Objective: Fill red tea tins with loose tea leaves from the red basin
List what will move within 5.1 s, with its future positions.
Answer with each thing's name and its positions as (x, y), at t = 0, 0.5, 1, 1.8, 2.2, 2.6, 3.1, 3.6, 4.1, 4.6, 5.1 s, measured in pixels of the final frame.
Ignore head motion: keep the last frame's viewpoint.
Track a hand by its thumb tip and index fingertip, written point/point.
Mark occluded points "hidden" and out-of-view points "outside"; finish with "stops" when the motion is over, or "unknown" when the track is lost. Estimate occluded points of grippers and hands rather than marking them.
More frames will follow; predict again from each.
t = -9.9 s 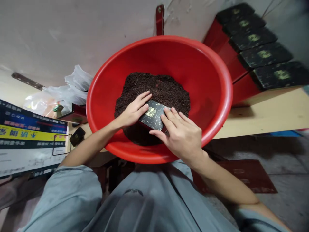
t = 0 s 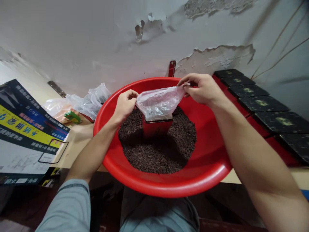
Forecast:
open red tea tin: (157, 125) (156, 126) (157, 127) (157, 124) (158, 125) (158, 124) (162, 125) (164, 125) (162, 125) (159, 123) (159, 123)
clear plastic liner bag: (158, 103) (161, 107) (157, 108) (156, 106) (162, 110) (160, 112) (162, 115) (164, 115) (161, 114) (156, 113) (156, 113)
left hand: (135, 98)/(139, 97) (145, 101)/(147, 100) (153, 94)/(144, 102) (142, 116)/(149, 108) (146, 115)/(153, 103) unknown
right hand: (184, 88)/(176, 88) (171, 100)/(171, 102) (178, 105)/(166, 107) (170, 115)/(166, 118) (178, 116)/(171, 107) (172, 121)/(163, 109) (171, 113)/(166, 110) (171, 121)/(167, 113) (172, 127)/(176, 118) (167, 121)/(172, 120) (170, 118)/(171, 116)

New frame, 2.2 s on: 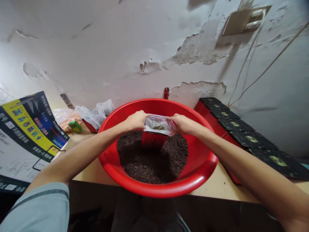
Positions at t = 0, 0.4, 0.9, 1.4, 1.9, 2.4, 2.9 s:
clear plastic liner bag: (158, 124) (157, 126) (157, 127) (158, 128) (155, 127) (152, 127) (151, 127)
right hand: (171, 130)/(166, 122) (167, 134)/(160, 124) (166, 127)/(161, 125) (166, 134)/(162, 128) (166, 138)/(170, 131) (162, 133)/(166, 132) (165, 130)/(165, 129)

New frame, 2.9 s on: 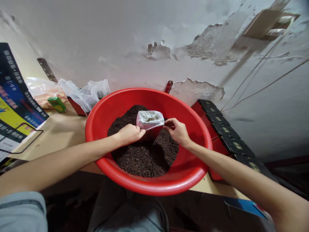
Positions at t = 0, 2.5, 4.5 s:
open red tea tin: (150, 130) (149, 126) (145, 126)
left hand: (138, 132)/(138, 133) (137, 125)/(142, 122) (143, 129)/(145, 134)
right hand: (164, 126)/(164, 125) (154, 125)/(155, 126) (166, 124)/(167, 125)

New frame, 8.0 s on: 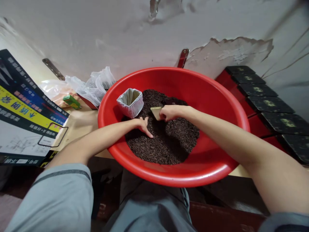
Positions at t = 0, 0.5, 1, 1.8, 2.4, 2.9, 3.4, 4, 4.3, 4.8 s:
open red tea tin: (130, 106) (130, 106) (130, 106) (130, 106) (129, 106) (137, 111) (144, 108) (140, 108) stops
clear plastic liner bag: (130, 102) (130, 102) (130, 102) (130, 102) (132, 102) (139, 109) (148, 104) (146, 106) stops
black tin lid with gold inside: (157, 113) (154, 116) (162, 118) hidden hidden (155, 98) (153, 99) (198, 121) (180, 130) (186, 133)
right hand: (166, 121)/(164, 121) (155, 116)/(159, 116) (165, 118)/(163, 113) unknown

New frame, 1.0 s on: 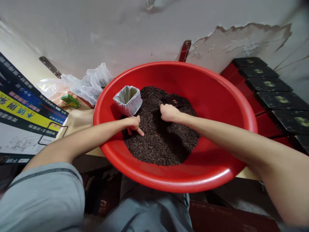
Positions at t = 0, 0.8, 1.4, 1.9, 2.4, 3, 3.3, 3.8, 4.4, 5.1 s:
open red tea tin: (128, 104) (128, 104) (126, 104) (135, 109) (142, 106) (138, 106) (138, 106) (138, 106) (138, 106) (138, 110)
clear plastic liner bag: (128, 100) (128, 100) (130, 100) (137, 107) (146, 102) (145, 103) (144, 104) stops
black tin lid with gold inside: (162, 116) hidden hidden (155, 95) (152, 96) (201, 118) (182, 128) (188, 132) (183, 119) (178, 103)
left hand: (144, 136)/(139, 118) (155, 122)/(156, 108) (123, 87)/(122, 86) (135, 98)/(138, 95) (142, 97)/(141, 96) (158, 107)/(153, 102) (152, 147)/(150, 123) (157, 141)/(157, 126) (164, 126)/(183, 115) (144, 98)/(143, 98)

